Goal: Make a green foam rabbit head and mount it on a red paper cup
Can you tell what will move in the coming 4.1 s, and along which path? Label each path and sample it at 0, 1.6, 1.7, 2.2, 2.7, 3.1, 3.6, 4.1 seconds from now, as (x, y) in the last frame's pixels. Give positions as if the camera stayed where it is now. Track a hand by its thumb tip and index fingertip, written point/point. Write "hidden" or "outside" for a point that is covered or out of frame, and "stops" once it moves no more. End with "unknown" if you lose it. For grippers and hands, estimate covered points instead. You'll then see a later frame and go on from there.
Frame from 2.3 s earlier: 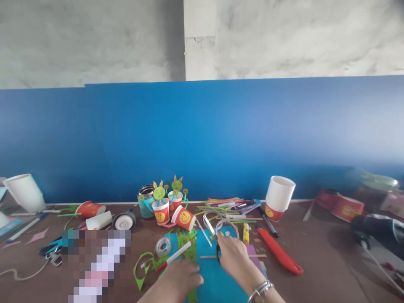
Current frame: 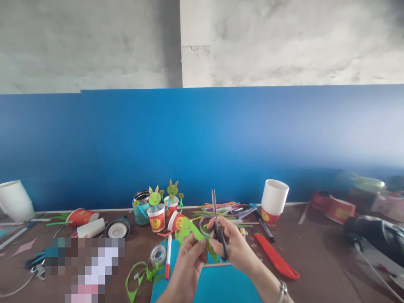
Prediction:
black-handled scissors: (217, 227) (195, 256) (196, 257) (199, 252) (205, 239) (201, 249) stops
green foam sheet with rabbit drawing: (194, 234) (181, 233) (180, 233) (187, 233) (194, 233) (180, 230) (173, 233) (177, 238)
left hand: (202, 236)/(205, 236) (191, 230)/(186, 241) (191, 230)/(185, 240) unknown
right hand: (207, 240)/(212, 229) (185, 258)/(188, 261) (184, 257)/(187, 261) (191, 252)/(188, 259) (201, 238)/(199, 248) (192, 251)/(193, 250) (192, 250)/(195, 254) (194, 247)/(195, 254)

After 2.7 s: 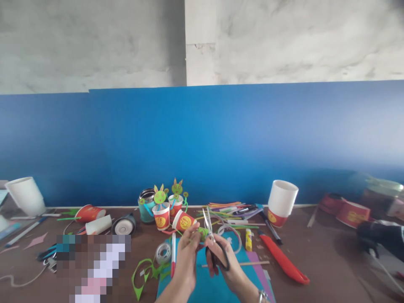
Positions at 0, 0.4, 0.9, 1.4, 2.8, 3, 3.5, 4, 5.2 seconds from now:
black-handled scissors: (211, 239) (207, 249) stops
green foam sheet with rabbit drawing: (199, 232) (186, 229) (179, 232) (183, 237) (170, 243) (170, 245) (166, 252) stops
left hand: (201, 232)/(197, 223) (197, 229)/(195, 228) (201, 230)/(199, 230) (200, 229)/(198, 229) (203, 231)/(197, 240) (201, 228)/(197, 238) (202, 229)/(199, 239) stops
right hand: (208, 239)/(205, 248) (198, 251)/(199, 249) stops

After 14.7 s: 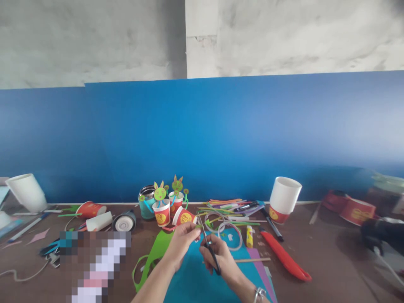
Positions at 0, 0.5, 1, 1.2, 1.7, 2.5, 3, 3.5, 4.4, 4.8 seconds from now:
black-handled scissors: (208, 244) (207, 243) (208, 244) (208, 244) (208, 244) (209, 243) (212, 241) (212, 241) (214, 238) (214, 238)
green foam sheet with rabbit drawing: (158, 249) (158, 249) (157, 249) (157, 249) (157, 249) (156, 247) (160, 263) (164, 254) (208, 281) (206, 265)
small round green foam cutout: hidden hidden hidden hidden hidden (196, 229) (201, 255) (201, 255) hidden hidden
left hand: (201, 230)/(199, 236) (201, 230)/(198, 235) (202, 231)/(200, 235) (201, 230)/(199, 235) (201, 232)/(200, 237) (198, 233)/(197, 236) (177, 234)/(180, 235) (164, 254)/(171, 233) (202, 248)/(206, 245) (197, 240)/(196, 228)
right hand: (199, 245)/(202, 247) (199, 245)/(203, 247) (199, 246)/(202, 247) (199, 245)/(203, 247) (198, 246)/(202, 248) (199, 243)/(204, 245) (202, 240)/(207, 242) (203, 239)/(206, 242) (205, 237)/(209, 237) (205, 238)/(210, 239)

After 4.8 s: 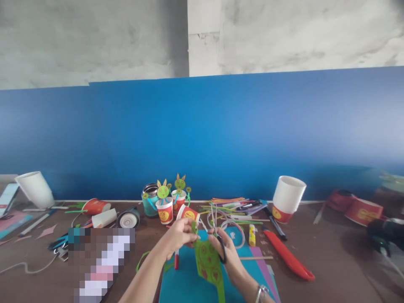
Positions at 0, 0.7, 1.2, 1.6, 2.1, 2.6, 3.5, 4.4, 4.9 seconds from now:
black-handled scissors: (217, 236) (207, 248) (211, 250) (216, 272) (226, 263) (226, 263) (218, 275) stops
green foam sheet with rabbit drawing: (209, 262) (201, 204) (220, 222) (226, 240) (212, 248) (211, 246) (215, 247) stops
left hand: (200, 238)/(199, 226) (184, 209)/(182, 216) (202, 229)/(197, 240) (207, 251)/(202, 261) (212, 258)/(208, 263) (211, 257)/(208, 266) (209, 255)/(206, 266) stops
right hand: (208, 236)/(212, 237) (199, 255)/(201, 248) (200, 248)/(202, 251) (204, 273)/(209, 276) (215, 263)/(217, 265) (216, 264)/(217, 267) (206, 281)/(208, 280) stops

